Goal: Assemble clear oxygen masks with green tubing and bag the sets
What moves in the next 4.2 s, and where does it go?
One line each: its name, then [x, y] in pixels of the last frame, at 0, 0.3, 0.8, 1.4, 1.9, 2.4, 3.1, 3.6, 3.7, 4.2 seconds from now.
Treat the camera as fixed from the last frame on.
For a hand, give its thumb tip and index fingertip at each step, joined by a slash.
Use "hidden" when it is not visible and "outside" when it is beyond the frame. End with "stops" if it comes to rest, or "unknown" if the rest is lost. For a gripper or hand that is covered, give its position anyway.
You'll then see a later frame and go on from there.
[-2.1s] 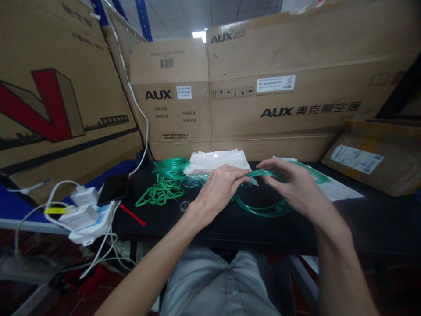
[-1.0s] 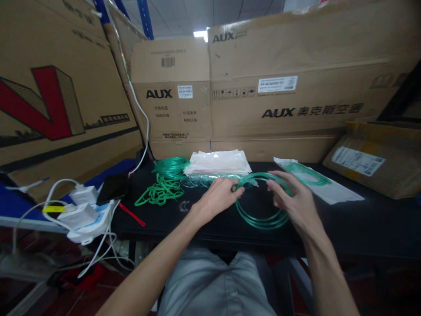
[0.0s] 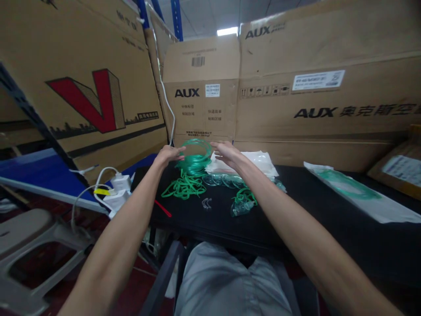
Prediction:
coil of green tubing: [196, 153] [197, 164] stops
clear oxygen mask: [241, 206] [241, 206] [242, 207] [260, 206] [256, 211] [256, 213] [257, 209] [258, 207] [259, 207] [255, 210]
green elastic strap: [244, 195] [244, 195] [243, 191] [254, 208] [244, 217] [243, 217] [235, 225] [242, 219] [243, 219] [239, 223]
left hand: [187, 151]/[183, 155] [195, 158]/[191, 163] [246, 200]/[242, 210] [255, 198]/[256, 193] [250, 195]/[251, 195] [246, 195]/[248, 190] [250, 207]/[252, 204] [247, 208]/[245, 208] [247, 209]/[245, 210] [250, 208]/[248, 207]
right hand: [212, 145]/[210, 142] [239, 155]/[234, 154] [247, 215]/[243, 196] [260, 212]/[256, 199] [257, 219]/[250, 207] [257, 220]/[254, 211] [256, 216]/[253, 208] [256, 213]/[255, 207] [258, 212]/[256, 207] [255, 218]/[252, 209]

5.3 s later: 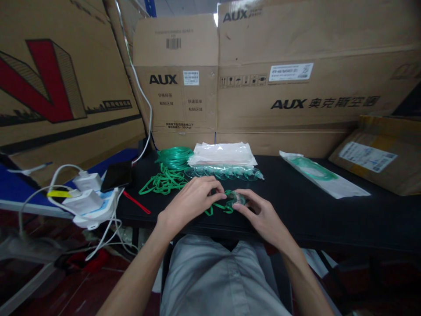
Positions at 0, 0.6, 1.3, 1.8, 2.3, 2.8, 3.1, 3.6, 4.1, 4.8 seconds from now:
clear oxygen mask: [238, 198] [241, 192] [250, 187] [243, 191] [242, 194] [242, 192] [240, 192] [242, 192] [249, 192] [243, 194]
green elastic strap: [220, 206] [221, 203] [228, 197] [233, 198] [234, 199] [228, 191] [232, 193] [234, 197] [226, 185] [165, 157]
left hand: [227, 197]/[224, 196] [220, 194]/[215, 197] [218, 191]/[217, 193] [235, 201]/[236, 199] [233, 199]/[233, 198] [223, 191]/[223, 191] [229, 196]/[233, 193] [233, 199]/[233, 199] [217, 185]/[218, 185] [160, 140]/[157, 144]
right hand: [233, 204]/[232, 195] [239, 195]/[237, 189] [247, 190]/[246, 186] [242, 192]/[242, 189] [242, 192]/[242, 190] [241, 193]/[243, 191] [239, 195]/[241, 190] [240, 194]/[242, 191] [249, 189]/[247, 192] [244, 191]/[241, 192]

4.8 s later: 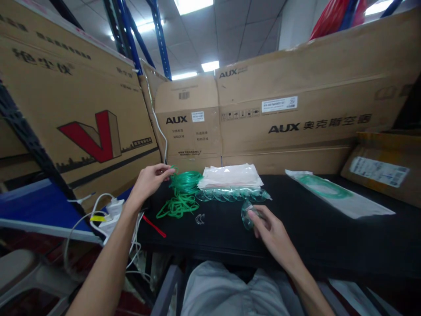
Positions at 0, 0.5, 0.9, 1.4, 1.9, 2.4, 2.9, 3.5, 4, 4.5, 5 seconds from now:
clear oxygen mask: [249, 214] [246, 215] [252, 211] [248, 207] [251, 205] [254, 208] [261, 204] [255, 207] [259, 208] [258, 213] [256, 211]
green elastic strap: [179, 183] [181, 203] hidden hidden hidden hidden hidden hidden hidden hidden hidden
metal nose clip: hidden [239, 212] [243, 210] [242, 207] [245, 206] [249, 210] [257, 203] [253, 204] [256, 205] [253, 209] [249, 205]
left hand: [176, 170]/[173, 172] [187, 197]/[182, 196] [246, 205]/[247, 215] [245, 210]/[249, 215] [246, 213]/[251, 208] [251, 216]/[252, 214] [255, 211]/[257, 214] [255, 211]/[256, 214] [258, 214]/[259, 217] [255, 223]/[259, 208] [250, 218]/[254, 207]
right hand: [249, 211]/[248, 213] [241, 220]/[241, 211] [244, 215]/[246, 209] [249, 223]/[248, 209] [252, 218]/[251, 204] [255, 218]/[251, 206] [261, 212]/[258, 206] [259, 216]/[254, 208] [261, 214]/[255, 208] [259, 213]/[256, 211] [257, 224]/[255, 212]

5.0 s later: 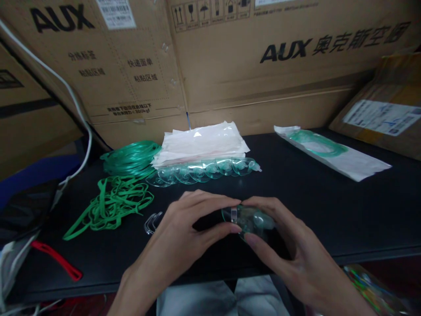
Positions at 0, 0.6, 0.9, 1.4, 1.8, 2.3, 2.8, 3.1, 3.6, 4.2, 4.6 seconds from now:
clear oxygen mask: [249, 221] [247, 220] [247, 222] [248, 223] [240, 225] [273, 160] [253, 167] [247, 170] [258, 172] hidden hidden
metal nose clip: [234, 215] [210, 194] [163, 204] [155, 224] hidden hidden hidden hidden [150, 229] stops
white and clear packaging bag: [332, 154] [332, 154] [332, 154] [332, 154] [332, 154] [332, 154] [332, 154] [332, 154] [331, 148] [308, 103] [221, 87]
coil of green tubing: [318, 144] [318, 144] [318, 144] [318, 144] [318, 144] [318, 144] [318, 144] [318, 144] [307, 141] [269, 97] [199, 77]
left hand: [235, 227]/[241, 206] [209, 206]/[216, 181] [165, 212]/[161, 206] [161, 235]/[167, 213] [202, 233]/[207, 223] [236, 168]/[238, 174] [235, 166]/[241, 158] [234, 166]/[239, 158] [254, 164]/[265, 159] [309, 77]/[299, 101] [189, 70]/[196, 91]
right hand: [246, 232]/[242, 208] [246, 225]/[241, 213] [243, 224]/[237, 211] [243, 224]/[237, 212] [233, 235]/[226, 214] [260, 172]/[246, 146] [257, 171]/[245, 155] [253, 174]/[242, 156] [308, 149]/[306, 147] [306, 116]/[282, 91] [360, 81]/[325, 100]

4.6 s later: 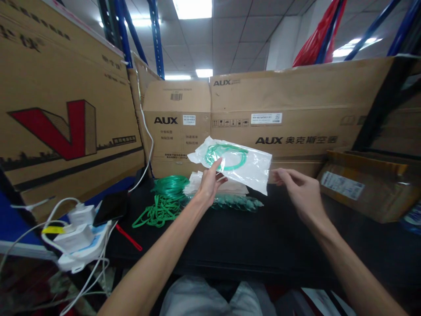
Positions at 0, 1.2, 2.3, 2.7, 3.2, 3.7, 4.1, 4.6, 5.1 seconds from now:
white and clear packaging bag: [234, 164] [234, 169] [235, 181] [217, 172] [222, 180] [222, 179] [222, 182] [218, 180] [218, 180]
coil of green tubing: [226, 157] [228, 164] [235, 179] [250, 189] [256, 208] [264, 231] [257, 231] [254, 233] [253, 233]
clear oxygen mask with green strap: [212, 155] [216, 159] [222, 171] [236, 185] [241, 202] [246, 222] [241, 225] stops
left hand: [224, 159]/[224, 161] [225, 168]/[224, 164] [224, 173]/[228, 176] [197, 168]/[204, 171] [205, 170]/[205, 182] [212, 187]/[212, 179] [226, 189]/[214, 181] [250, 193]/[243, 195] [243, 231]/[247, 216]
right hand: [278, 170]/[273, 173] [264, 185]/[262, 185] [253, 183]/[253, 183] [269, 189]/[266, 187] unknown

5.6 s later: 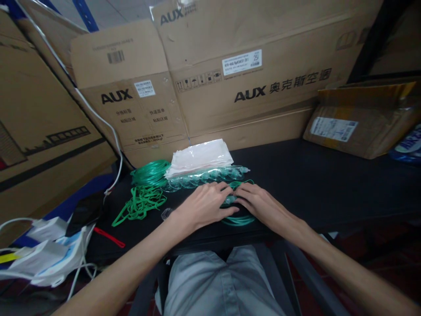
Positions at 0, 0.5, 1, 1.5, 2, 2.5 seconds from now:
coil of green tubing: [237, 205] [233, 205] [227, 210] [228, 207] [233, 205] [246, 203]
clear oxygen mask with green strap: [230, 200] [229, 202] [217, 210] [185, 213] [196, 202] [203, 198]
left hand: [236, 206]/[232, 196] [229, 206]/[225, 204] [219, 200]/[218, 216] [188, 194]/[188, 212] [201, 197]/[202, 200] [213, 196]/[208, 197]
right hand: [236, 198]/[232, 200] [240, 202]/[228, 204] [232, 209]/[220, 207] [231, 201]/[225, 199] [247, 194]/[248, 190] [260, 194]/[261, 194]

